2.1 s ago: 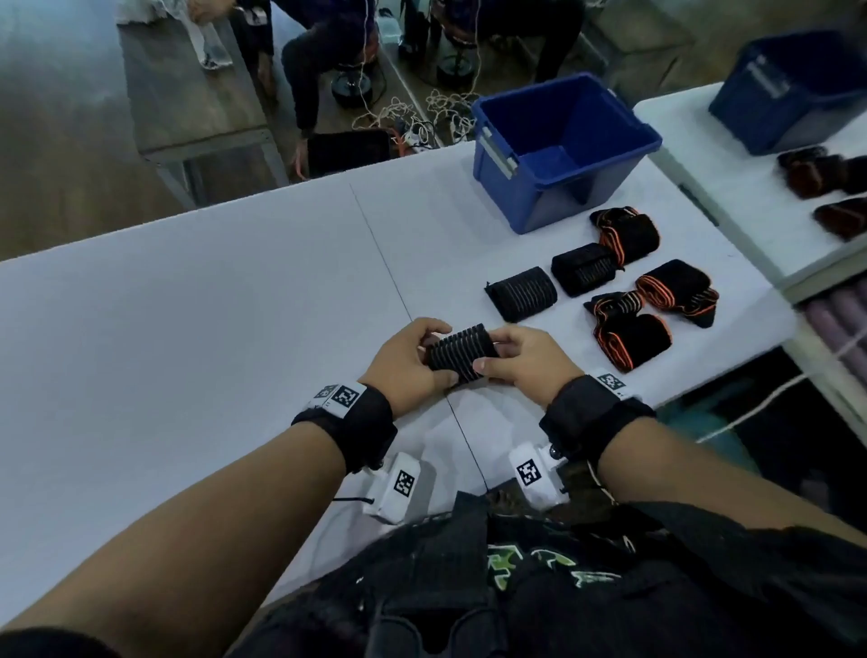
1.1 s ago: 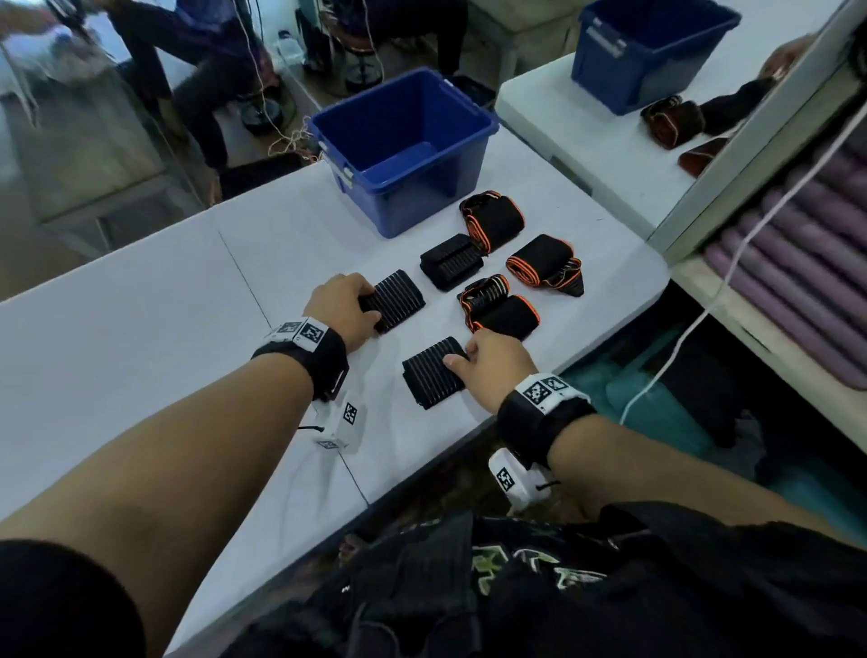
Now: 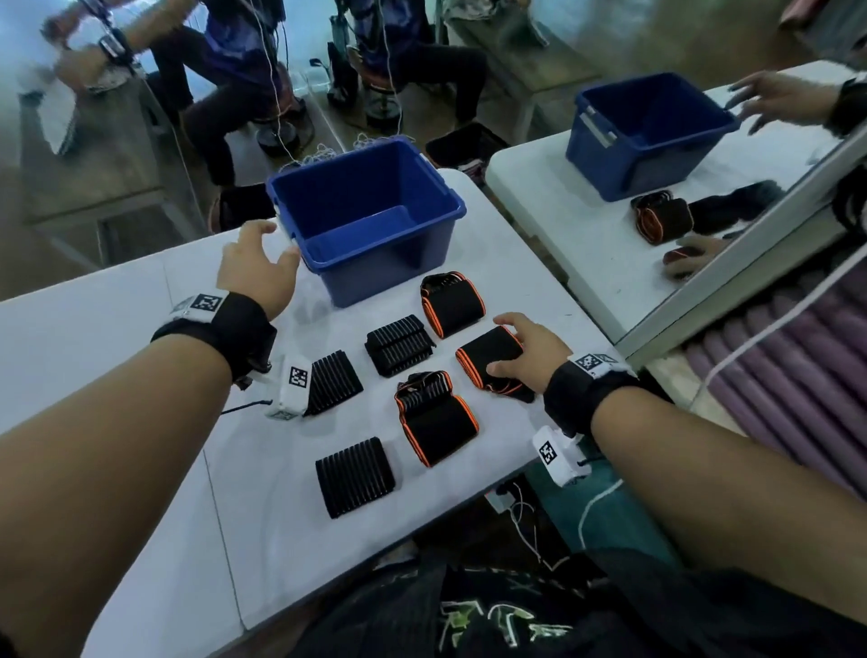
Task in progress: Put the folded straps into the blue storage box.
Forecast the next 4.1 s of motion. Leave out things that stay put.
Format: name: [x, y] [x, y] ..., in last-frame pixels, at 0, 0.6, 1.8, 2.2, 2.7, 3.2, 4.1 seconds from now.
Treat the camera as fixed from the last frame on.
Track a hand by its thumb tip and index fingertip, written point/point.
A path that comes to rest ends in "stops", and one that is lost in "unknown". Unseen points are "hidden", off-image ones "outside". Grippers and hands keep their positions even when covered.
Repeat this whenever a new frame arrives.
black strap with orange edges: [493, 361] [474, 295] [321, 282] [327, 295] [320, 278] stops
blue storage box: [366, 217] [366, 214] [336, 224] [336, 224] [337, 229] stops
left hand: [296, 244]/[272, 229] [308, 245]/[301, 230] [291, 283]/[278, 257] stops
right hand: [484, 371]/[494, 322] [490, 300]/[478, 269] [335, 266]/[317, 265] [340, 279]/[332, 279] [314, 244]/[304, 231] [434, 292]/[422, 281] [458, 314]/[436, 295]

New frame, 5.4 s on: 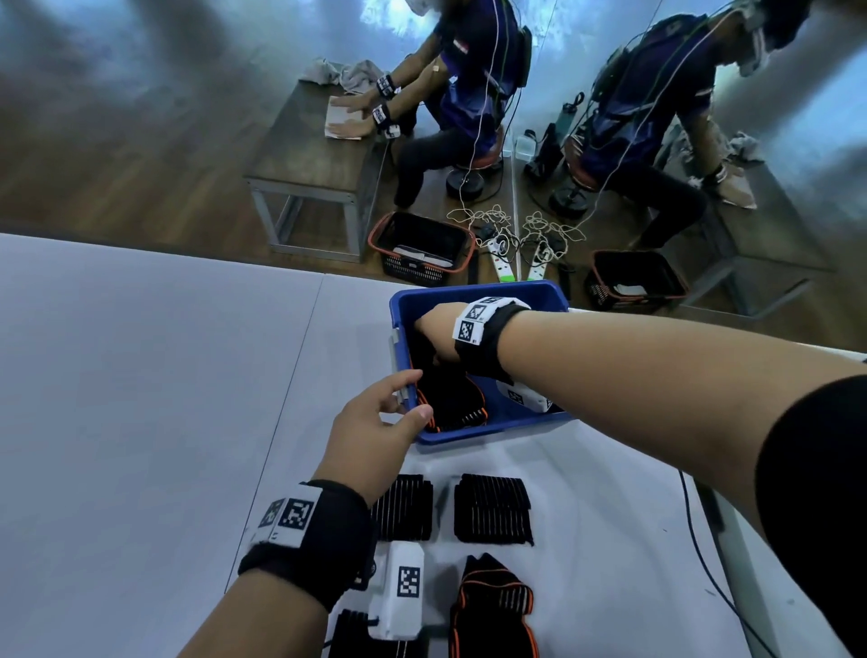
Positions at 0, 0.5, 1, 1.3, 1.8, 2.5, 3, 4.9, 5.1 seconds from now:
black strap with grey stripes: [493, 509] [493, 509] [493, 509] [493, 509] [493, 509] [493, 509] [488, 520] [504, 418] [501, 420]
black strap with orange edges: [431, 353] [434, 353] [440, 369] stops
blue storage box: [488, 364] [489, 364] [493, 364] [494, 369] [494, 373] [499, 368] [502, 369] [498, 381] [496, 379]
left hand: [426, 405]/[424, 372] [425, 405]/[423, 372] [426, 403]/[424, 369] [423, 411]/[422, 377] [425, 412]/[395, 354] [407, 366]/[405, 321] [416, 357]/[405, 318] [413, 384]/[402, 335] [414, 384]/[403, 334]
right hand: [437, 361]/[436, 348] [445, 350]/[453, 332] [470, 380]/[463, 387] [473, 392]/[472, 387] [476, 379]/[467, 380] [530, 519]/[521, 498] [496, 519]/[496, 502] [518, 411]/[504, 398] unknown

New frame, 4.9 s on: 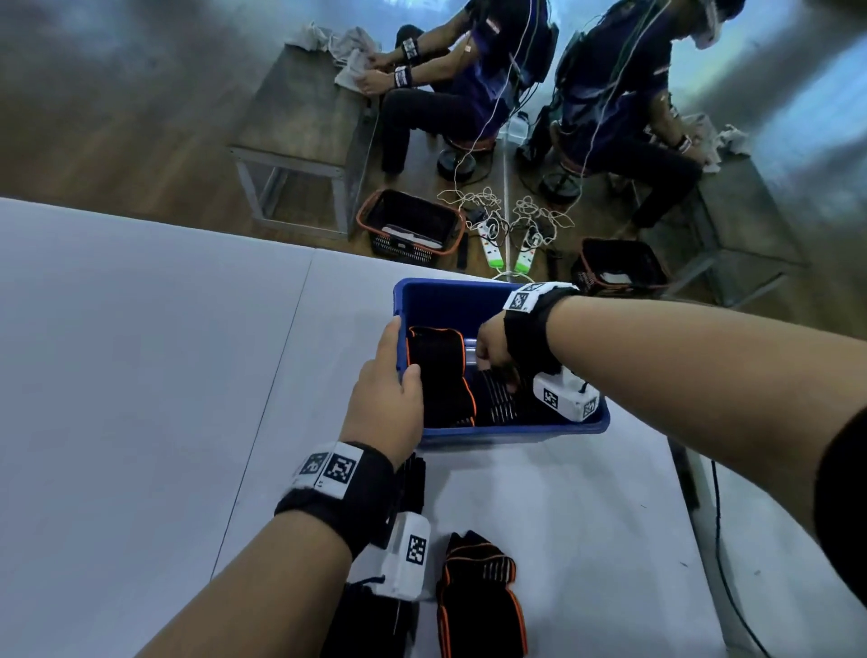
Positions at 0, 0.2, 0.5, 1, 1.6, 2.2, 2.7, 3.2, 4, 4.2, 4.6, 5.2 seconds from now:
black strap with orange edges: [481, 602] [481, 602] [481, 602] [481, 602] [478, 606] [469, 605] [547, 415] [508, 364] [498, 365] stops
blue storage box: [496, 361] [494, 359] [495, 359] [498, 361] [498, 368] [499, 370] [490, 372] [487, 376] [499, 374] [500, 375] [506, 378] [498, 375]
left hand: [410, 362]/[401, 313] [412, 361]/[401, 311] [412, 360]/[401, 311] [413, 361]/[404, 311] [411, 362]/[399, 314] [411, 363]/[399, 315] [412, 364]/[399, 316] [411, 365]/[398, 318] [412, 365]/[401, 315] [413, 363]/[403, 315] [420, 361]/[405, 313] [384, 491]/[383, 446]

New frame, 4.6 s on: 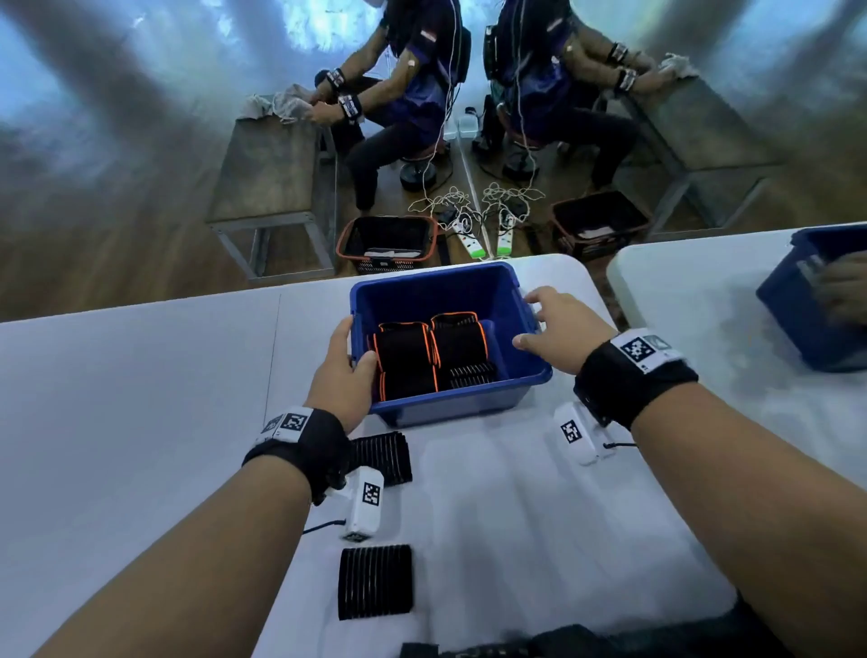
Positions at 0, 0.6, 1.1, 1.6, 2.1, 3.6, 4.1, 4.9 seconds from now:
black strap with grey stripes: [382, 457] [381, 462] [384, 462] [386, 472] [390, 477] [416, 348] [422, 346] [433, 351]
left hand: [368, 348]/[347, 313] [368, 465]/[364, 431] [376, 474]/[373, 439] [379, 496]/[370, 461] [384, 505]/[376, 469] [408, 338]/[413, 331] [409, 331]/[416, 317] [364, 608]/[376, 558]
right hand: [515, 339]/[527, 302] [532, 344]/[529, 315] stops

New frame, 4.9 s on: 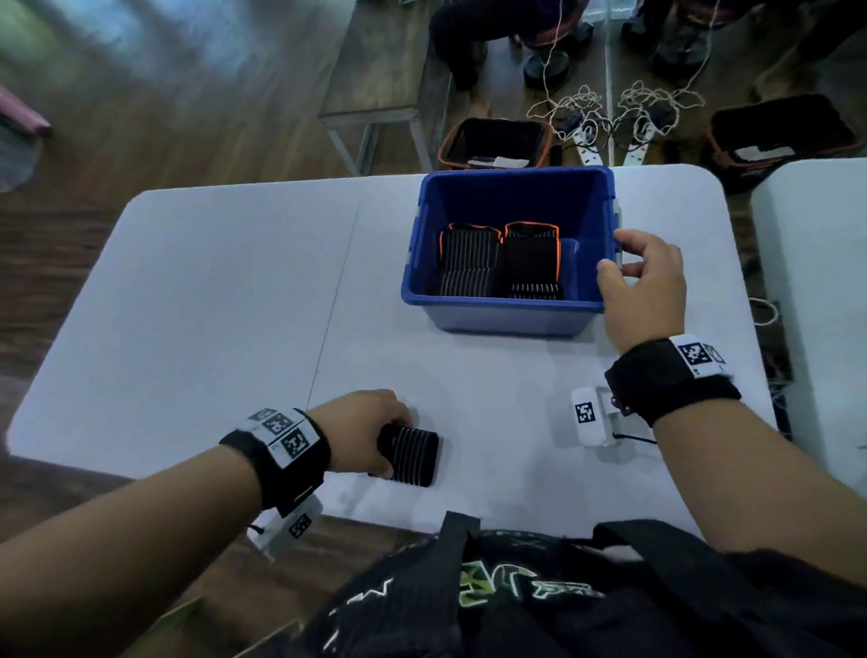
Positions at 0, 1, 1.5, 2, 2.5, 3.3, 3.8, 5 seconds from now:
black strap with grey stripes: [408, 454] [485, 290] [534, 269] [528, 289] [526, 298] stops
black strap with grey stripes: [469, 258] [469, 258] [474, 259] [478, 260] [481, 261] [483, 260] [475, 256] [460, 276]
blue storage box: [512, 250] [516, 243] [517, 247] [514, 243] [515, 243] [516, 245] [515, 244] [492, 263]
left hand: [386, 471]/[405, 437] [480, 294]/[485, 262] [526, 252]/[540, 236] [519, 272]/[529, 255] [466, 282]/[469, 263] [483, 260]/[479, 254] [490, 250]/[483, 232] [416, 259]/[411, 205]
right hand: [611, 261]/[618, 231] [612, 261]/[619, 231] [609, 263]/[615, 231] [607, 263]/[613, 231] [610, 262]/[616, 231] [610, 258]/[614, 228] [609, 259]/[615, 228] [599, 278]/[606, 242]

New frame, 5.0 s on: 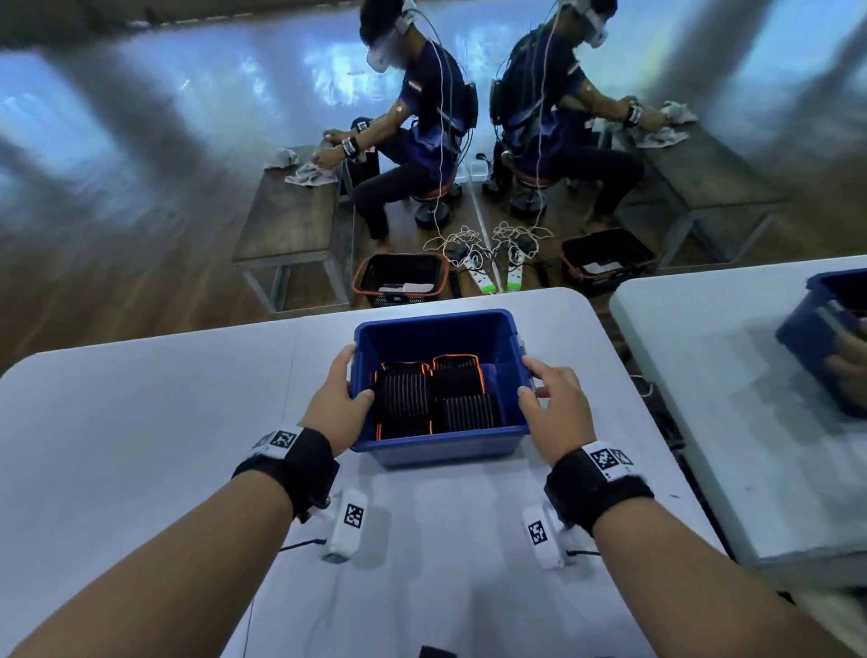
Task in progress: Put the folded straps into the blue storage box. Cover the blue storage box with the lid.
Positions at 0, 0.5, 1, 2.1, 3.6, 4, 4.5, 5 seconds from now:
blue storage box: [438, 385] [430, 408] hidden hidden hidden hidden hidden hidden
left hand: [367, 391]/[357, 344] [352, 406]/[349, 354] unknown
right hand: [527, 386]/[526, 356] [532, 412]/[540, 379] unknown

